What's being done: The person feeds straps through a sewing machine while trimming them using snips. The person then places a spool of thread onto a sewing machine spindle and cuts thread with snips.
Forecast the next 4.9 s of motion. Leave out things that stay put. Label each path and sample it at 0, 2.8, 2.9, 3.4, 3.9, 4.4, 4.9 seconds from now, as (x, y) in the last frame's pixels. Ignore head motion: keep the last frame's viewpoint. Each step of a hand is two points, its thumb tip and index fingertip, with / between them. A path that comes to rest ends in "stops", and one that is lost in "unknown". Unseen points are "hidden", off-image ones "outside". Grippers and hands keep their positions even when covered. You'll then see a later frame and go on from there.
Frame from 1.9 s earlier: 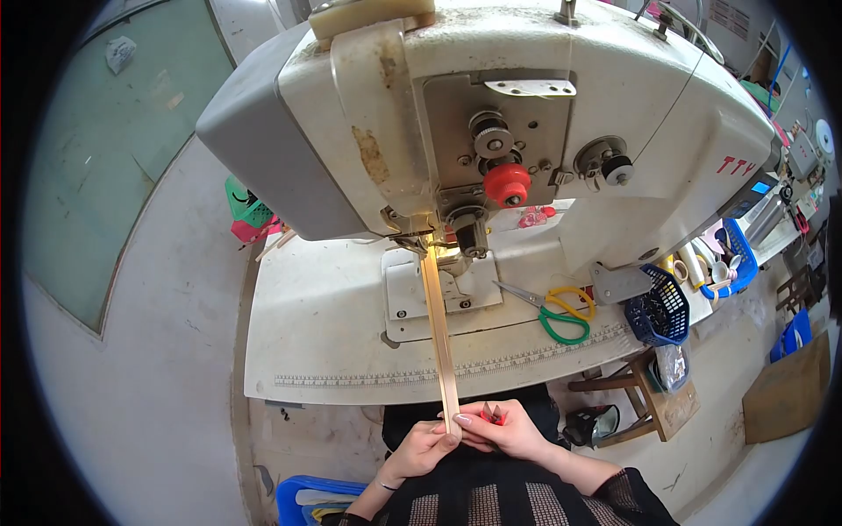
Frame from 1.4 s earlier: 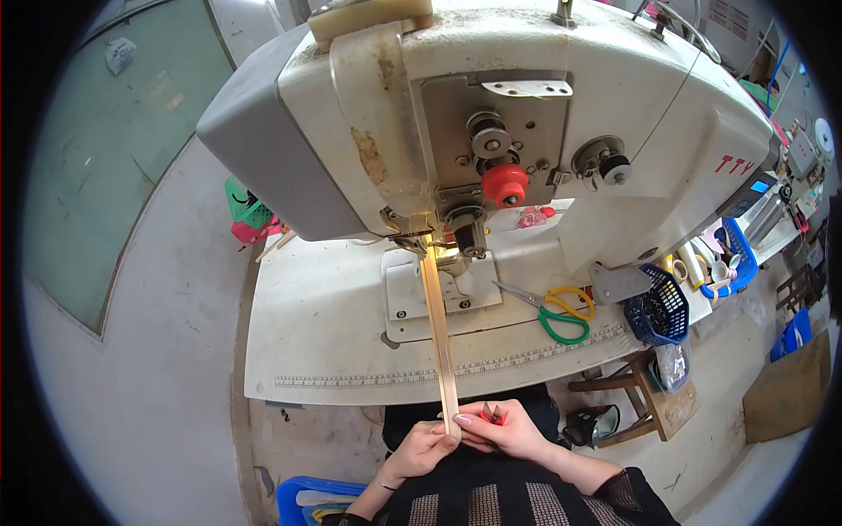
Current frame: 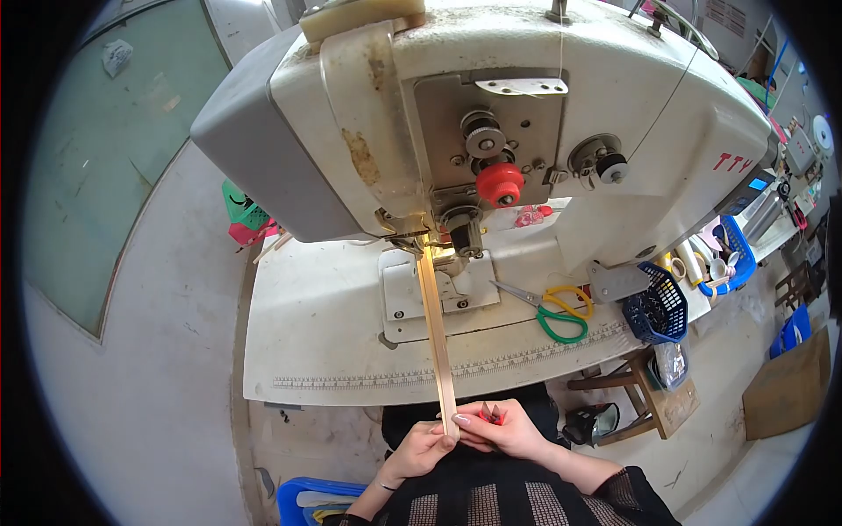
long beige strap: (439, 346) (439, 345) (439, 345) (448, 345) (454, 356) (448, 365) (444, 362)
red thread snips: (491, 414) (493, 412) (493, 411) (489, 400) (486, 401) (473, 408) (476, 421)
left hand: (456, 441)/(457, 441) (453, 440)/(460, 436) (454, 438)/(463, 432) (470, 445)/(482, 437) (334, 457)/(334, 450) (206, 466)/(199, 456) (403, 467)/(395, 424)
right hand: (462, 417)/(445, 418) (462, 415)/(446, 412) (462, 415)/(446, 412) (458, 409)/(448, 420) (455, 407)/(447, 422) (444, 415)/(435, 431) (448, 426)/(433, 435)

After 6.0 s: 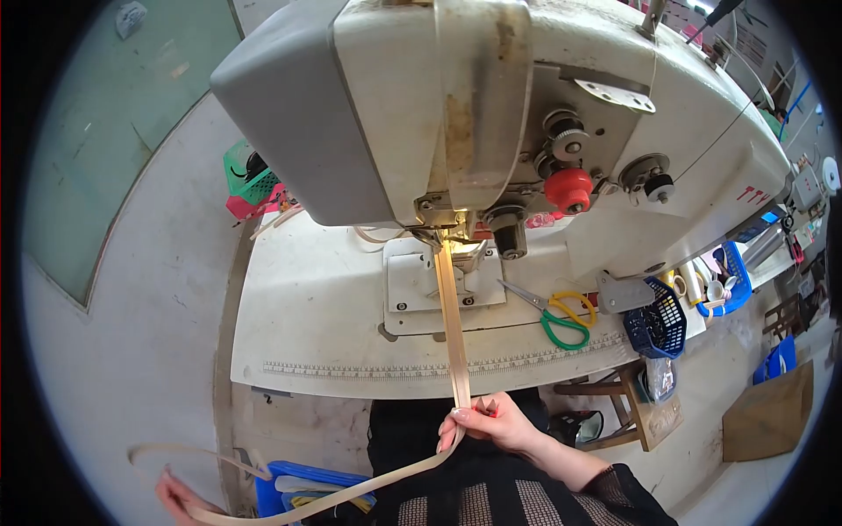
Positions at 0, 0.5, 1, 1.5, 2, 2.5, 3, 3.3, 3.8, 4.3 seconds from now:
long beige strap: (459, 368) (455, 360) (455, 351) stops
red thread snips: (484, 409) (482, 424) stops
left hand: (162, 481)/(155, 472) (371, 463)/(370, 422) (422, 413)/(434, 399) (438, 425)/(452, 415) stops
right hand: (455, 413)/(444, 431) (456, 430)/(438, 440) stops

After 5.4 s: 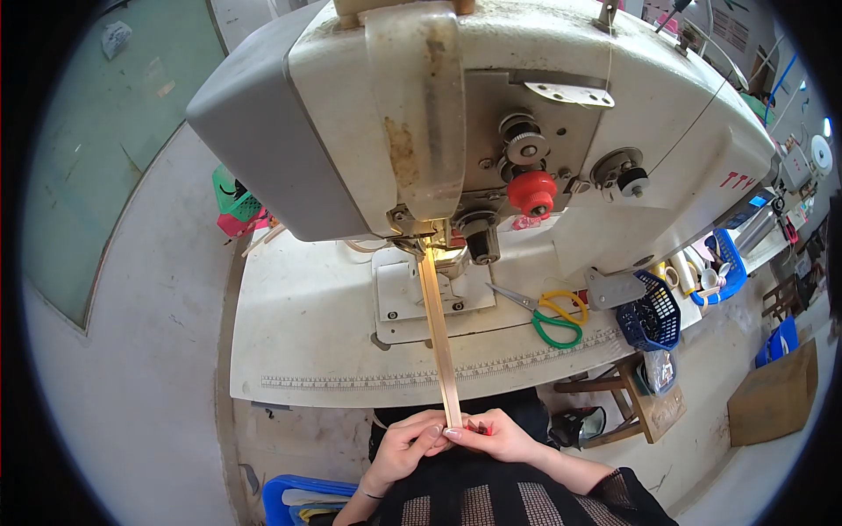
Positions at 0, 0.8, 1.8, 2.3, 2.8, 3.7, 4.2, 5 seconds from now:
left hand: (437, 428)/(449, 425) (437, 426)/(447, 427) (438, 425)/(449, 424) (435, 427)/(448, 422) (437, 428)/(448, 422) (436, 427)/(449, 420) (438, 426)/(449, 420) (442, 415)/(455, 407)

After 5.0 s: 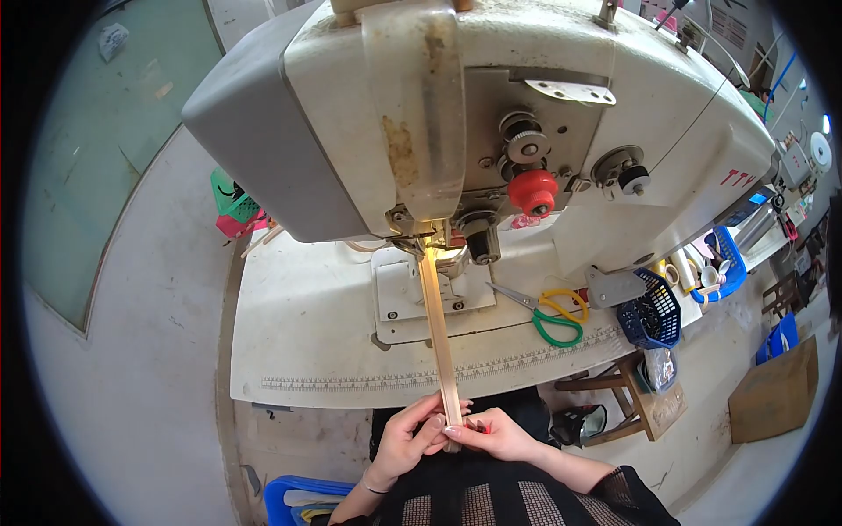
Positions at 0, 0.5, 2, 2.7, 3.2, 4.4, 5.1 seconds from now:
long beige strap: (443, 350) (444, 348) (440, 340) (432, 308) (429, 275) (431, 250) (426, 246)
red thread snips: (479, 426) (478, 426) (475, 428) (478, 426) hidden (506, 255) (476, 288)
left hand: (443, 415)/(456, 407) (446, 409)/(456, 397) (446, 408)/(455, 393) (433, 347)/(425, 317) (426, 299)/(410, 264) (394, 230)/(398, 215) (399, 243)/(406, 225)
right hand: (449, 429)/(456, 450) (452, 429)/(453, 444) (453, 434)/(446, 446) (452, 432)/(436, 444) unknown

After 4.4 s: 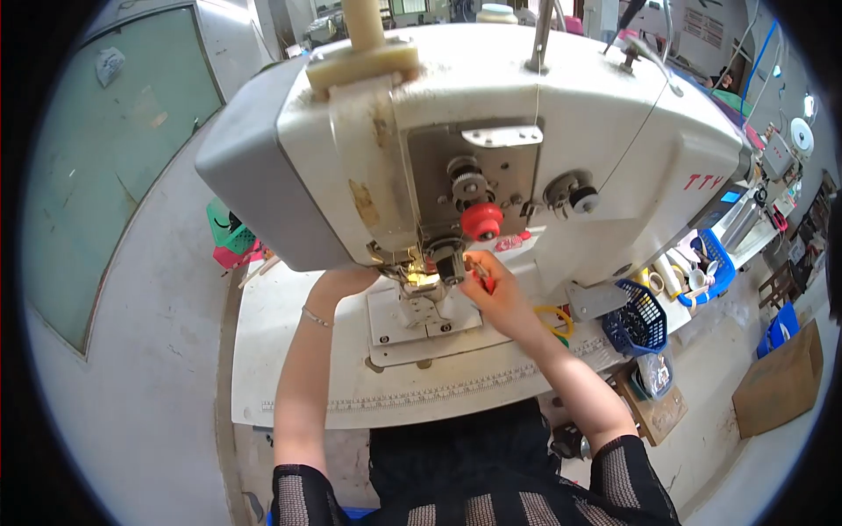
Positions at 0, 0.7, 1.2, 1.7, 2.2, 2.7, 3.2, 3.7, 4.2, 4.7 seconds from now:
long beige strap: (416, 276) (409, 272) (408, 271) (400, 306) (419, 323) (415, 319) (395, 389) (386, 398) (375, 401) (375, 399)
red thread snips: (483, 276) (457, 309) (459, 306) (490, 264) (500, 307) (503, 337) (444, 369) (439, 363) (442, 385) (445, 388)
left hand: (381, 259)/(384, 245) (384, 271)/(390, 254) (381, 276)/(388, 252) (393, 321)/(404, 334) (425, 335)/(439, 341) (427, 308)/(398, 283) (399, 413)/(386, 385) (391, 421)/(379, 388) (376, 397)/(395, 396) (397, 400)/(397, 420)
right hand: (462, 276)/(459, 265) (431, 296)/(442, 297) (433, 296)/(441, 295) (465, 249)/(468, 270) (482, 294)/(470, 314) (488, 319)/(471, 326) (430, 379)/(436, 354) (427, 375)/(434, 352) (440, 399)/(438, 372) (445, 399)/(438, 375)

